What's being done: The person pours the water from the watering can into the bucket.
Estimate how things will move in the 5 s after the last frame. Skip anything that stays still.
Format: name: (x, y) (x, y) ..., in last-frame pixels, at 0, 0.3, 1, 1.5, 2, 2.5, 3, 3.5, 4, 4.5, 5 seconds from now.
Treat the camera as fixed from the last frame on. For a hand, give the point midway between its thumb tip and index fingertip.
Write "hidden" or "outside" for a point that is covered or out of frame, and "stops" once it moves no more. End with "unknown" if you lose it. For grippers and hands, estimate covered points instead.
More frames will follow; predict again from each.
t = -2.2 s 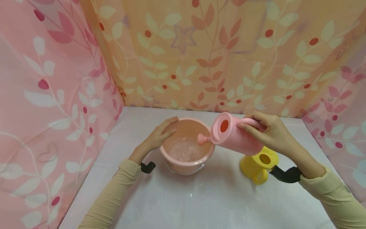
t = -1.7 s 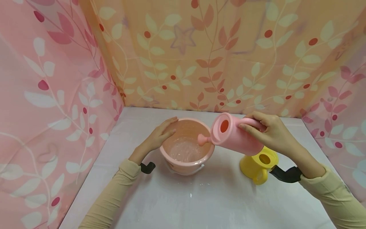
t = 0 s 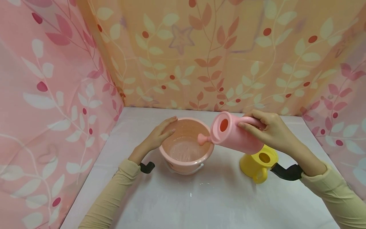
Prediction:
pink watering can: (237, 133) (237, 133) (238, 132) (238, 132) (238, 132) (239, 132) (242, 135) (242, 136) (242, 138) (244, 141) (245, 141)
right hand: (243, 128) (242, 128) (242, 128) (242, 127) (242, 127) (245, 126) (249, 128) (252, 129) (254, 131) (257, 132) (260, 132)

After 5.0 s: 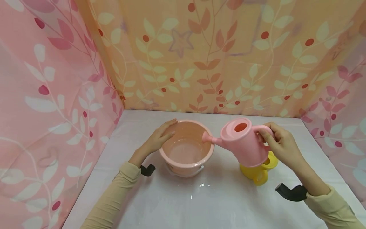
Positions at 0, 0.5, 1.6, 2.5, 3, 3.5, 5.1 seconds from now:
pink watering can: (244, 142) (246, 141) (255, 133) (269, 123) (274, 121) (279, 120) (290, 124)
right hand: (259, 133) (262, 133) (276, 130) (293, 121) (297, 121) (301, 122) (305, 130)

